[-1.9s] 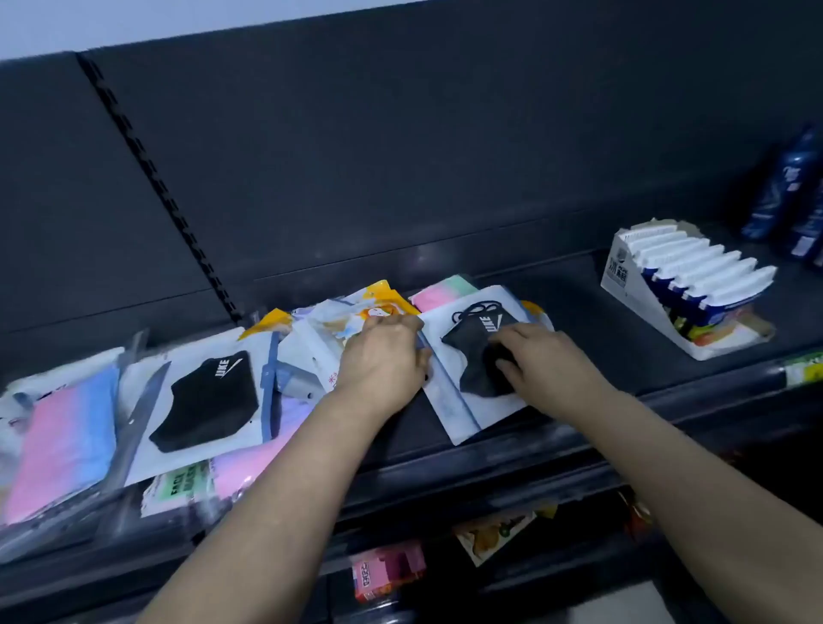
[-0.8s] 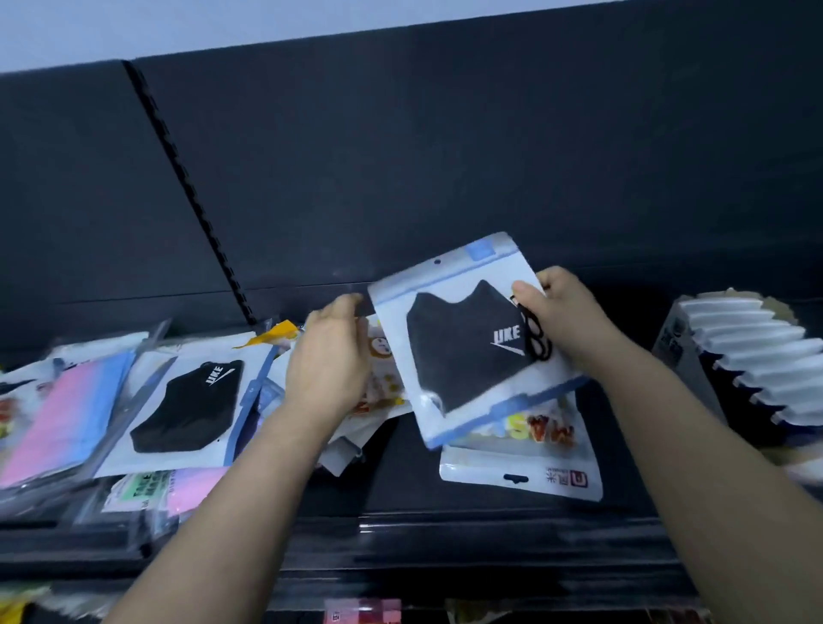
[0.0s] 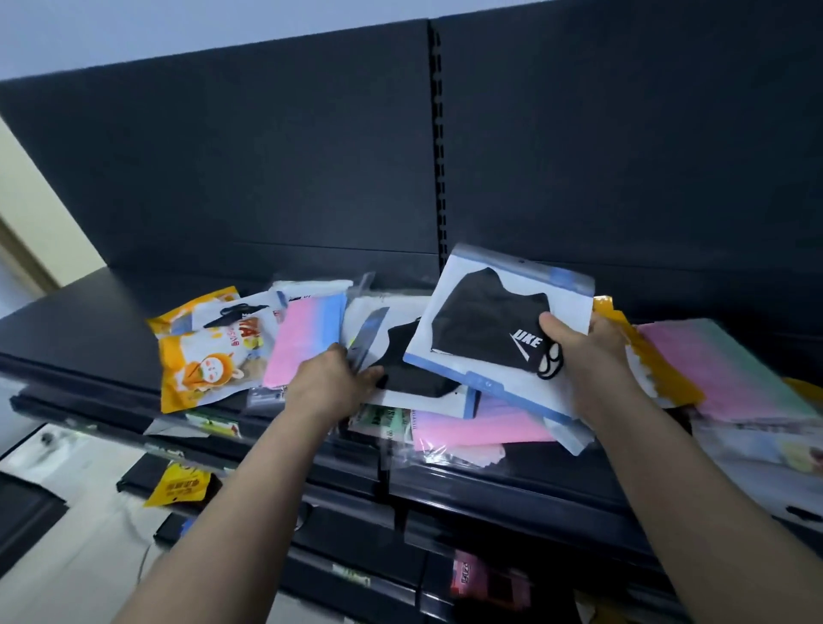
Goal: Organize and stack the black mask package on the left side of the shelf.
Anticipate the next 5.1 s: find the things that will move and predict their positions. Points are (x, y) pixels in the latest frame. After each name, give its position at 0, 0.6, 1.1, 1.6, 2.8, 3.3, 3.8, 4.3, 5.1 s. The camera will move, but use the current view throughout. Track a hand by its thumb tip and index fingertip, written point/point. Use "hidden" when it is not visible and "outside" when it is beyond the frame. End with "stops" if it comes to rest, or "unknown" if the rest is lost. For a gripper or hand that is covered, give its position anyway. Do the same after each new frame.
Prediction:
black mask package: (499, 328) (472, 345) (463, 355) (187, 398) (14, 304) (43, 303) (10, 289) (21, 295) (21, 295)
black mask package: (405, 360) (401, 357) (368, 315) (145, 371) (3, 309) (21, 313) outside (2, 298) hidden
black mask package: (234, 313) (234, 313) (234, 313) (234, 313) (234, 313) (234, 313) (234, 313) (235, 336) (169, 284)
yellow cartoon mask package: (212, 364) (212, 364) (212, 364) (212, 364) (212, 364) (212, 364) (212, 364) (233, 350) (257, 371)
left hand: (382, 366)/(347, 364) (413, 385)/(366, 339) (338, 315)/(338, 307) (160, 381)/(179, 369) (30, 306)/(23, 304) (98, 348)/(114, 311) (124, 309)/(137, 290) (210, 306)/(218, 297) (130, 264)/(128, 259)
right hand: (536, 313)/(546, 309) (542, 335)/(569, 328) (539, 346)/(560, 334) (305, 367)/(329, 344) (110, 318)/(114, 304) (117, 325)/(121, 317) (154, 326)/(153, 317) (167, 339)/(205, 332) (173, 324)/(188, 320)

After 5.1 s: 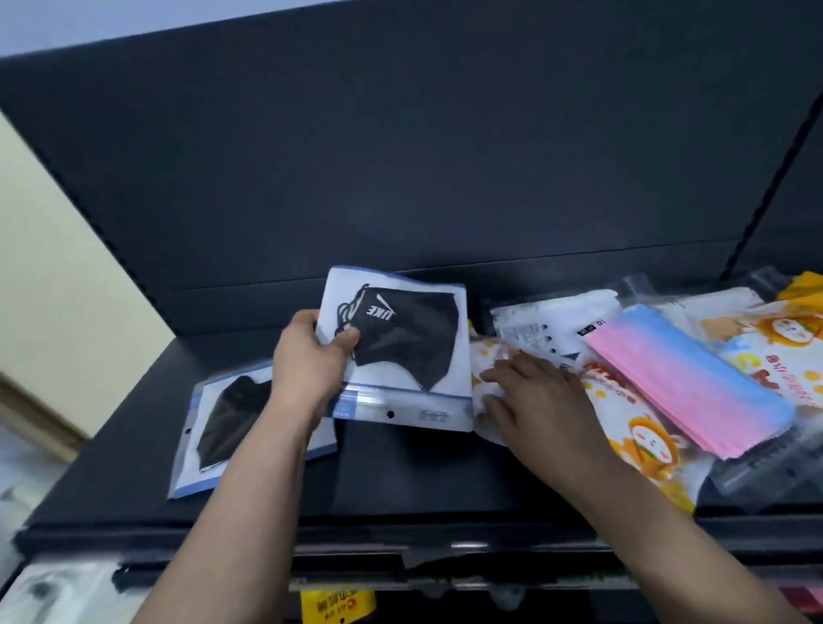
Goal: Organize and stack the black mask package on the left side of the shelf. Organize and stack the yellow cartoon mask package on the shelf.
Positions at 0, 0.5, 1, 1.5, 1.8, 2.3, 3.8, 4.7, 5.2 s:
black mask package: (399, 345) (282, 411) (267, 405) stops
yellow cartoon mask package: (489, 373) (489, 373) (474, 375) (447, 373) (447, 373) (447, 373) (535, 435) (436, 384) (442, 412)
yellow cartoon mask package: (640, 435) (640, 435) (640, 435) (640, 435) (640, 435) (624, 439) (715, 446) (715, 446) (668, 405)
pink and blue mask package: (688, 380) (688, 380) (688, 380) (688, 380) (706, 381) (693, 358) (773, 370) stops
left hand: (351, 327)/(339, 321) (214, 427)/(180, 397) (398, 380)/(402, 371) (609, 393)/(610, 380) (667, 372)/(651, 352) (599, 385)/(556, 396) (532, 399)/(493, 388) (459, 396)/(450, 375) (613, 365)/(591, 377)
right hand: (489, 403)/(484, 391) (338, 447)/(329, 415) (467, 443)/(462, 419) (734, 478)/(712, 459) (801, 450)/(770, 425) (700, 421)/(679, 389) (593, 447)/(579, 434) (547, 482)/(532, 435) (725, 506)/(677, 419)

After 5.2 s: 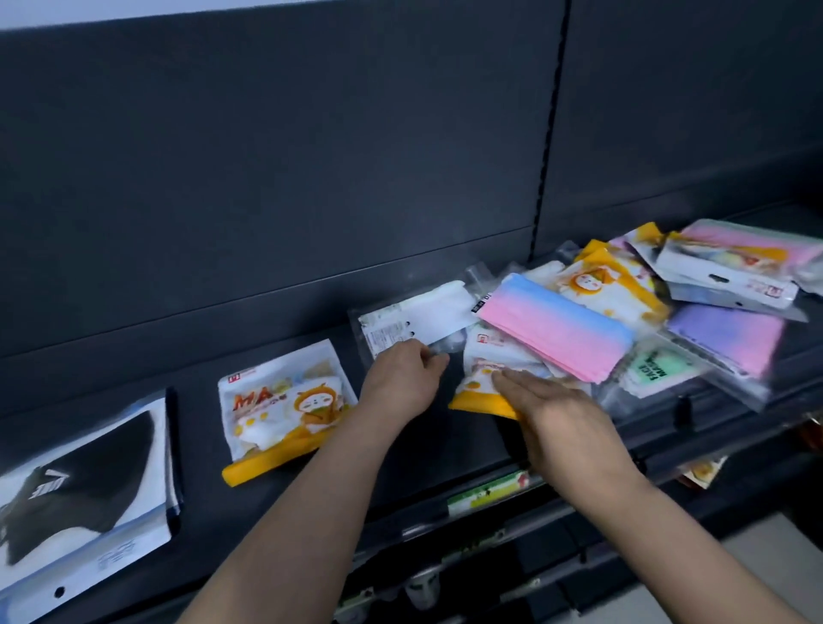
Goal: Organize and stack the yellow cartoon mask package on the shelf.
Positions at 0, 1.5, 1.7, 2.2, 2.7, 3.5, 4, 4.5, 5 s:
yellow cartoon mask package: (502, 373) (294, 395) stops
yellow cartoon mask package: (604, 289) (604, 289) (604, 289) (604, 289) (583, 308) (614, 284) (582, 272) (498, 286) (480, 293)
yellow cartoon mask package: hidden hidden hidden (669, 248) (669, 248) (669, 248) (669, 248) (600, 282) (594, 292)
pink and blue mask package: (556, 325) (539, 316) (551, 318) (510, 328) (480, 338) (493, 371) stops
left hand: (445, 349)/(433, 364) (491, 349)/(493, 356) (533, 334)/(527, 337) (487, 322)/(462, 319) (519, 323)/(495, 322) (543, 301)/(515, 279) (561, 278)/(545, 277) (480, 293)/(466, 287) (460, 297)/(446, 290)
right hand: (540, 446)/(496, 384) (579, 350)/(561, 322) (605, 354)/(588, 329) (624, 338)/(601, 318) (588, 321)/(607, 286) (629, 302)/(645, 254) (617, 280)/(615, 257) (580, 320)/(577, 283) (614, 304)/(585, 295)

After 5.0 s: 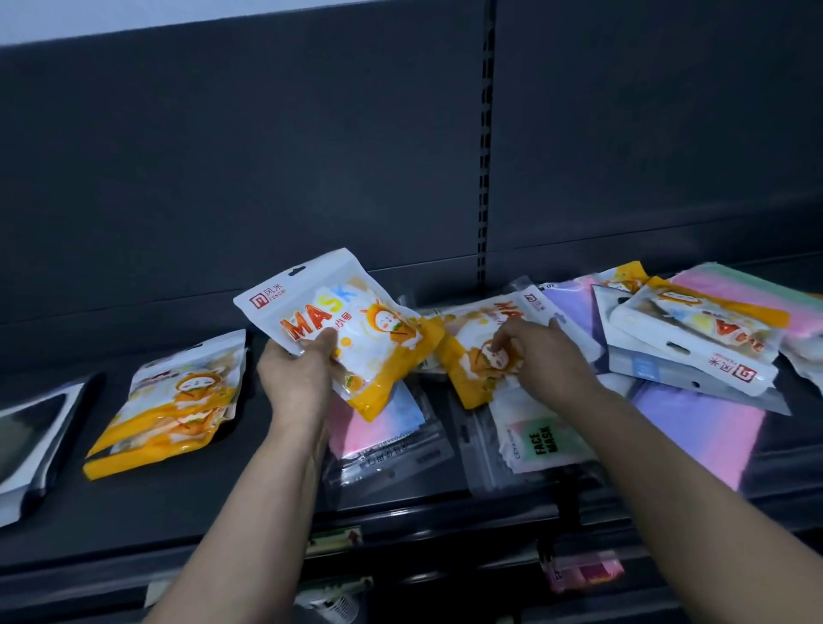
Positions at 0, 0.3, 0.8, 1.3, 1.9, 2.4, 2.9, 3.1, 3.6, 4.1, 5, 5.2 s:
yellow cartoon mask package: (341, 331) (346, 317) (368, 345) (327, 358) (153, 376) (168, 389) stops
yellow cartoon mask package: (502, 341) (492, 356) (516, 352) (489, 284) (290, 327) (216, 336) (235, 347) (203, 353) (181, 352) stops
pink and blue mask package: (373, 422) (373, 422) (373, 422) (373, 422) (373, 422) (373, 422) (373, 422) (373, 422) (360, 386) (437, 374) (520, 373) (528, 375)
left hand: (334, 330)/(323, 321) (342, 320)/(331, 312) (353, 339)/(348, 333) (292, 347)/(285, 353) (131, 359)/(76, 338) (49, 355)/(60, 328) (129, 369)/(146, 349) (156, 352)/(175, 338) (374, 408)/(359, 361) (465, 392)/(425, 352) (491, 356)/(470, 336) (496, 338)/(491, 323)
right hand: (526, 357)/(494, 341) (458, 347)/(471, 362) (478, 387)/(515, 337) (473, 319)/(500, 258) (261, 368)/(271, 302) (170, 357)/(187, 315) (202, 366)/(209, 326) (266, 375)/(257, 333) (423, 402)/(431, 374) (562, 403)/(570, 373) (578, 377)/(559, 362) (593, 382)/(576, 366)

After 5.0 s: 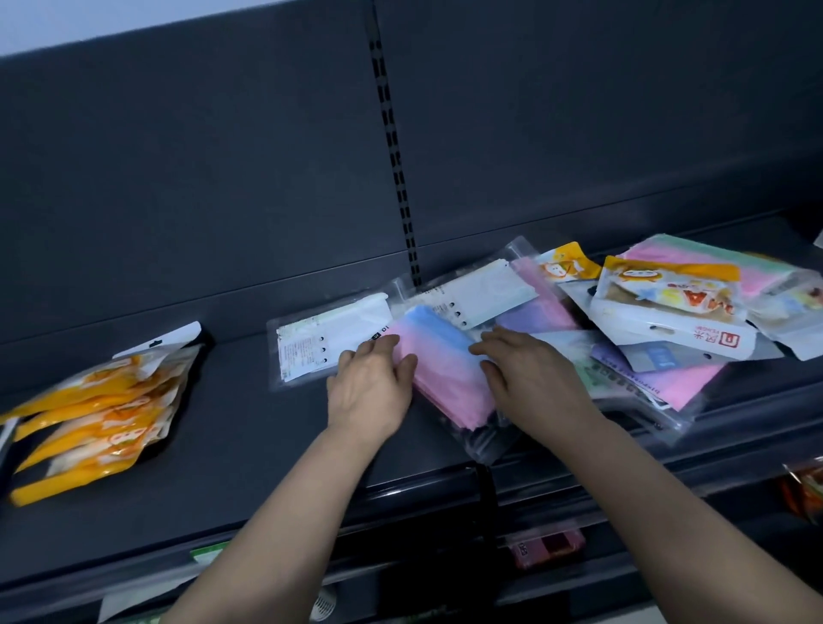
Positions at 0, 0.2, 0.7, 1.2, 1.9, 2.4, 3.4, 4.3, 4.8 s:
yellow cartoon mask package: (671, 304) (671, 304) (647, 300) (596, 296) (576, 266) (623, 271) (655, 259) (294, 348) (215, 421)
yellow cartoon mask package: (791, 309) (791, 309) (791, 309) (791, 309) (791, 309) (766, 313) outside (443, 313) (289, 378)
left hand: (408, 351)/(394, 332) (411, 333)/(411, 318) (614, 300)/(582, 297) (599, 265)/(610, 260) (592, 251)/(550, 264) (644, 255)/(637, 246) (675, 245)/(668, 235) (272, 347)/(262, 343) (154, 386)/(158, 371)
right hand: (490, 364)/(474, 351) (506, 367)/(490, 354) (707, 328)/(684, 302) (682, 288)/(681, 239) (661, 237)/(653, 250) (816, 284)/outside outside (474, 290)/(465, 267) (322, 351)/(319, 332)

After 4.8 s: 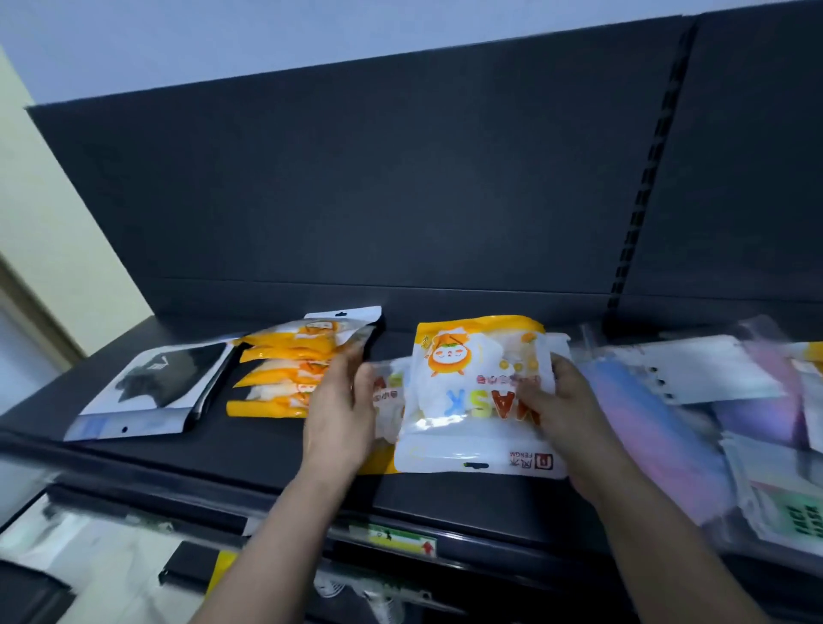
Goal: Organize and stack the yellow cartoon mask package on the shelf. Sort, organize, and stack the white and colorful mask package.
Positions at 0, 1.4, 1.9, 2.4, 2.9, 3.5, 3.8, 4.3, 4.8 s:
yellow cartoon mask package: (388, 405) (448, 375) stops
yellow cartoon mask package: (478, 394) (392, 412) stops
pink and blue mask package: (656, 437) (777, 413) outside outside stops
white mask package: hidden (546, 365) (639, 387) (630, 403) (565, 425) (568, 465) (569, 486) hidden hidden
white mask package: (694, 369) (635, 406) (691, 427) (521, 332) (487, 341) (553, 434) (551, 403) (518, 411) (518, 411)
white mask package with green label: hidden hidden hidden (702, 399) (702, 399) (673, 392) (689, 396) (748, 449) (816, 453)
left hand: (364, 359)/(364, 345) (612, 408)/(560, 384) (673, 432)/(629, 420) (496, 359)/(480, 341) (462, 370)/(452, 352) (560, 472)/(552, 414) (575, 446)/(557, 410) (661, 413)/(613, 386) (729, 417)/(687, 400)
right hand: (517, 377)/(517, 357) (752, 456)/(700, 398) (761, 425)/(730, 405) (610, 453)/(570, 417) (553, 465)/(519, 431) (660, 442)/(637, 382) (674, 416)/(670, 420) (785, 479)/(745, 453) (813, 467)/(799, 422)

